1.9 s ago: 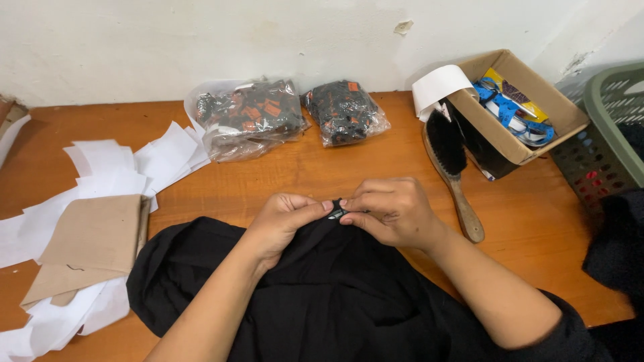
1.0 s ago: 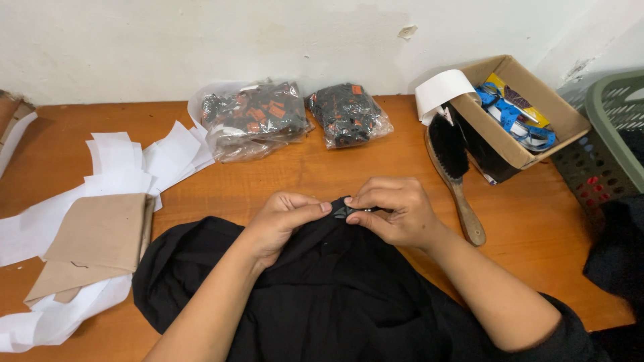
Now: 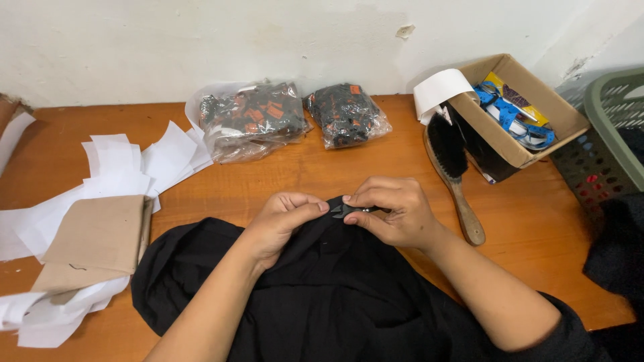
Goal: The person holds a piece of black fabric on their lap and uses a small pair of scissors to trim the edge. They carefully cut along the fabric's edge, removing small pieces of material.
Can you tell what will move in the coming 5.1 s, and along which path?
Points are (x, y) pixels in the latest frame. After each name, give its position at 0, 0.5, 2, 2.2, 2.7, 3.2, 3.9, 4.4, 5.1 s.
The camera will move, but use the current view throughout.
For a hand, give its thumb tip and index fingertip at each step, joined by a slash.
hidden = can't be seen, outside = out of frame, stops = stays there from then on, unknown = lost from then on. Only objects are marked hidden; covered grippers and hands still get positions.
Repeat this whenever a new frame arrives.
left hand: (330, 208)/(332, 212) (331, 210)/(335, 215) (331, 210)/(330, 219) (332, 211)/(331, 219) (335, 210)/(333, 219) (334, 211)/(335, 220) (328, 222)/(329, 224) (328, 227)/(329, 216) (329, 227)/(327, 197)

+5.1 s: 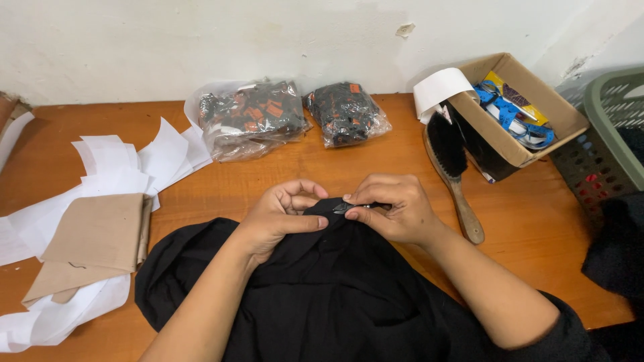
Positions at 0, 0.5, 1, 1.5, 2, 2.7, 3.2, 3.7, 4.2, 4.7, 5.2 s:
left hand: (329, 226)/(327, 196) (328, 228)/(330, 197) (326, 226)/(328, 193) (324, 221)/(326, 194) (319, 210)/(326, 197) (318, 209)/(323, 192) (323, 211)/(325, 191) (323, 212)/(324, 193) (320, 210)/(322, 186) stops

